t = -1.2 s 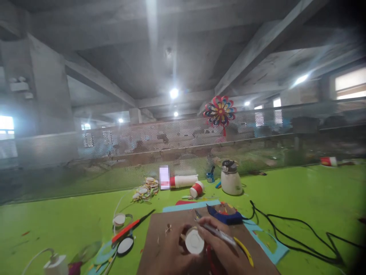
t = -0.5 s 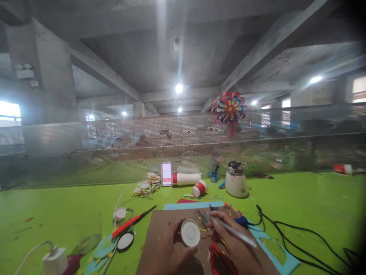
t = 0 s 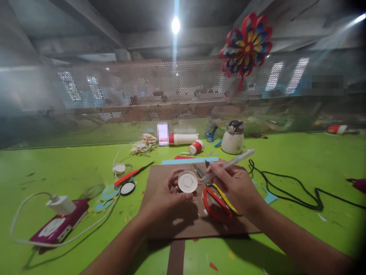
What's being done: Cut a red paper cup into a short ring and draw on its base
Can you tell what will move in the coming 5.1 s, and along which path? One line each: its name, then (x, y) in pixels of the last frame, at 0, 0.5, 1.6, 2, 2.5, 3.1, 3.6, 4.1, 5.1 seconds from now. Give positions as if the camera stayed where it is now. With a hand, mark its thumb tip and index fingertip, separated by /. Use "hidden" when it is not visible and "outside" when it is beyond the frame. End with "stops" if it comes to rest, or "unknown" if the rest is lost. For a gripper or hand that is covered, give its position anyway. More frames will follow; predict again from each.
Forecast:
cut paper cup with white base: (187, 182) (190, 186) (194, 193) stops
silver pen: (229, 164) (234, 184) (234, 186) (233, 188) stops
left hand: (196, 198)/(188, 174) (197, 198)/(192, 175) (202, 209)/(194, 182) (200, 208)/(195, 182) stops
right hand: (211, 167)/(207, 175) (216, 181)/(208, 183) (209, 189)/(209, 197) (208, 190)/(207, 197) (207, 192)/(207, 198) (207, 191)/(207, 197) (207, 191)/(207, 198) (207, 192)/(208, 202) (207, 192)/(208, 201)

